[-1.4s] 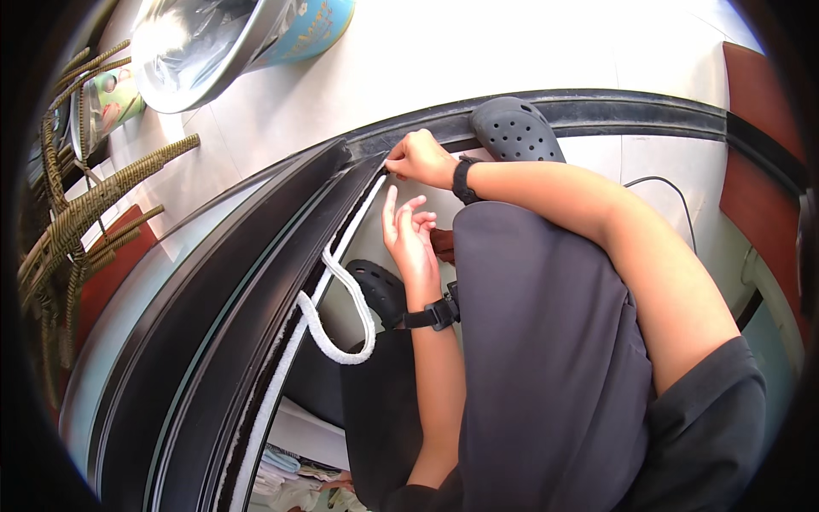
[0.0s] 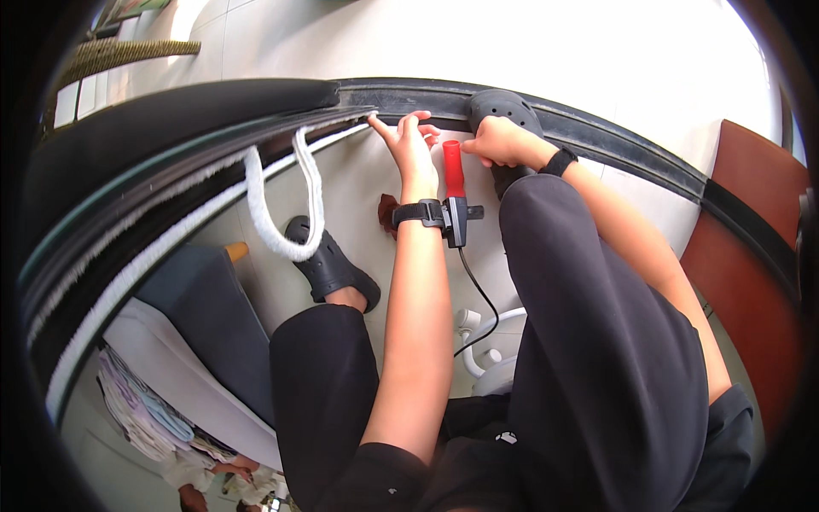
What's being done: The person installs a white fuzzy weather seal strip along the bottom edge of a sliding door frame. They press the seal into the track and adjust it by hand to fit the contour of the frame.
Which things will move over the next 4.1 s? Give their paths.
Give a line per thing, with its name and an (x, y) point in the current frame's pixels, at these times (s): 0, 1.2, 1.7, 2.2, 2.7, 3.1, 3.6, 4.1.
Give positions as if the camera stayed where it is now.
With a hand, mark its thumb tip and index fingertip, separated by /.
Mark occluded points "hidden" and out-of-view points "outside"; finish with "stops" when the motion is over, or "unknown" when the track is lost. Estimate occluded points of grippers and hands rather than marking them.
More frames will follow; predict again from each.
white fuzzy weather seal strip: (289, 251) (287, 249) (284, 253) (294, 257) (287, 283) (277, 284) (265, 287) (266, 285)
left hand: (417, 116)/(369, 115) (414, 111)/(366, 115) (389, 121)/(389, 118) (396, 149)/(377, 134) (413, 119)/(369, 119) (439, 103)/(421, 90) (408, 115)/(361, 120) (412, 110)/(362, 122)
right hand: (465, 147)/(490, 163) (465, 145)/(488, 161) (464, 146)/(487, 163) (400, 115)/(392, 104) (474, 147)/(497, 164) stops

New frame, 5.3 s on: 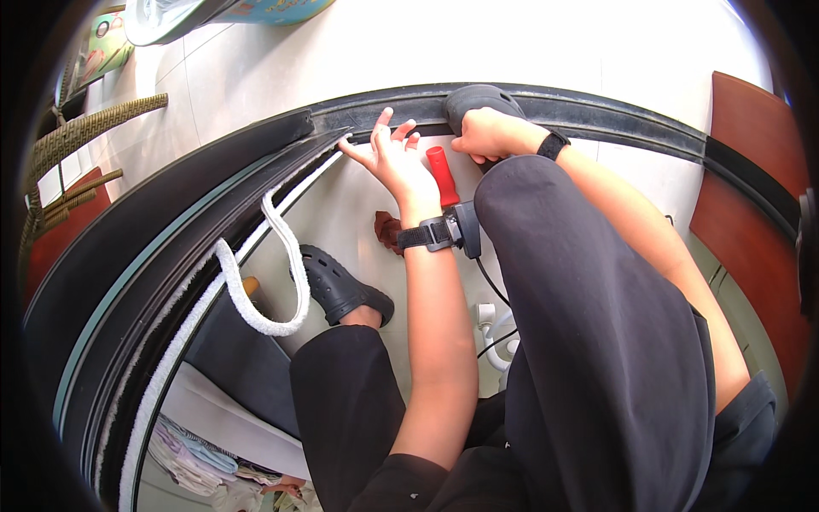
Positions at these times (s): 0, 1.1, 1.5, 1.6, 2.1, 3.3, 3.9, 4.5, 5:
white fuzzy weather seal strip: (274, 329) (278, 326) (281, 318) (285, 312) (281, 318) (276, 334) stops
left hand: (384, 127)/(342, 140) (389, 127)/(345, 138) (385, 131)/(348, 136) (396, 128)/(356, 129) (401, 122)/(354, 134) (383, 111)/(383, 102) (383, 130)/(332, 153) (378, 137)/(347, 142) (364, 136)/(357, 124)

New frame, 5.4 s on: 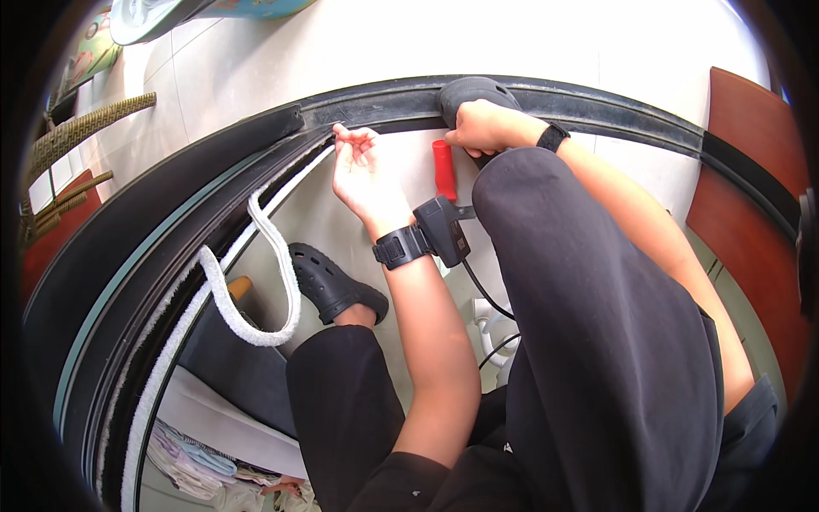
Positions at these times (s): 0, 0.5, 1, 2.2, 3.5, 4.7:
white fuzzy weather seal strip: (266, 339) (266, 337) (269, 329) (291, 258) (293, 268) (287, 272)
left hand: (346, 140)/(337, 125) (338, 143)/(333, 129) (375, 134)/(342, 132) (329, 229)/(321, 202) (353, 214)/(293, 193) (356, 183)/(258, 195)
right hand: (449, 137)/(479, 152) (451, 136)/(481, 153) (452, 135)/(481, 152) (270, 173)/(251, 159) (296, 190)/(266, 198) (288, 191)/(271, 190)

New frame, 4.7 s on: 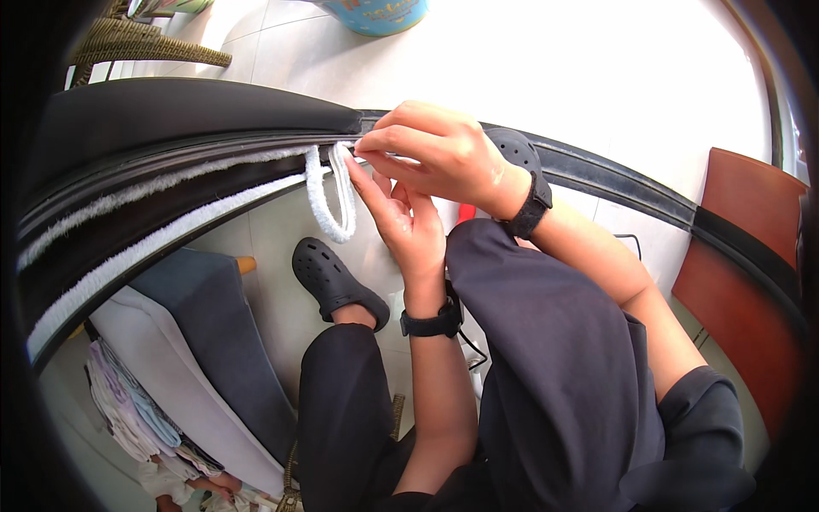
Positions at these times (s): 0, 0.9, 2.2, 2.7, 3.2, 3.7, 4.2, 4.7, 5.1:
white fuzzy weather seal strip: (334, 233) (328, 230) (318, 232) (316, 229) (315, 234) (323, 236) (321, 247) (322, 229) (323, 225)
right hand: (376, 154)/(370, 144) (361, 164)/(355, 152) (350, 157)/(343, 138) (347, 159)/(342, 139) (342, 157)/(343, 136) (353, 153)/(346, 137) (354, 153)/(346, 138) (359, 152)/(352, 137) (351, 154)/(346, 133)

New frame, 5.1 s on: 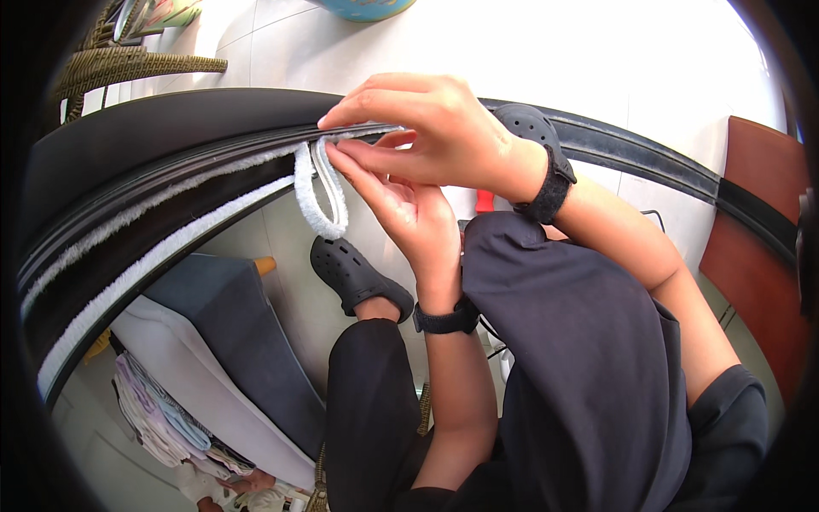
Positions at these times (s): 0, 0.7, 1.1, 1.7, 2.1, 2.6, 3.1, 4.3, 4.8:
white fuzzy weather seal strip: (326, 229) (328, 234) (326, 234) (318, 230) (325, 232) (327, 195) (352, 216) (363, 148) (379, 88)
left hand: (422, 161)/(328, 145) (425, 168)/(330, 149) (419, 175)/(329, 148) (417, 163)/(336, 139) (390, 194)/(329, 145) (345, 240)/(314, 199) (352, 223)/(328, 191) (421, 173)/(361, 151) (424, 128)/(349, 133)
right hand: (346, 152)/(336, 130) (346, 158)/(340, 145) (358, 155)/(337, 148) (336, 164)/(337, 156) (338, 147)/(326, 130) (340, 134)/(316, 124) (343, 138)/(317, 130) (364, 166)/(357, 158) (361, 136)/(354, 107)

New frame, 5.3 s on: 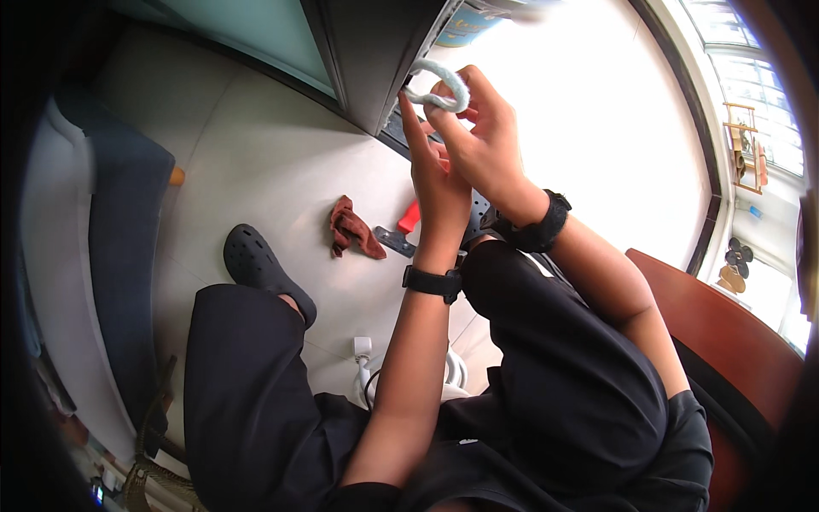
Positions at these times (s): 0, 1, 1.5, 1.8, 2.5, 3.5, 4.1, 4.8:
white fuzzy weather seal strip: (459, 92) (461, 117) (450, 114) (464, 116) (487, 110) (476, 117) (471, 120) (455, 120)
left hand: (473, 134)/(410, 95) (451, 148)/(418, 93) (459, 150)/(432, 98) (465, 152)/(446, 111) (464, 151)/(431, 92) (476, 151)/(444, 90) (479, 153)/(447, 103) (464, 142)/(440, 91)
right hand: (434, 108)/(442, 100) (467, 91)/(452, 62) (451, 94)/(446, 74) (458, 96)/(452, 76) (474, 90)/(473, 74) (463, 92)/(460, 71) (456, 93)/(452, 71) (448, 91)/(444, 68)

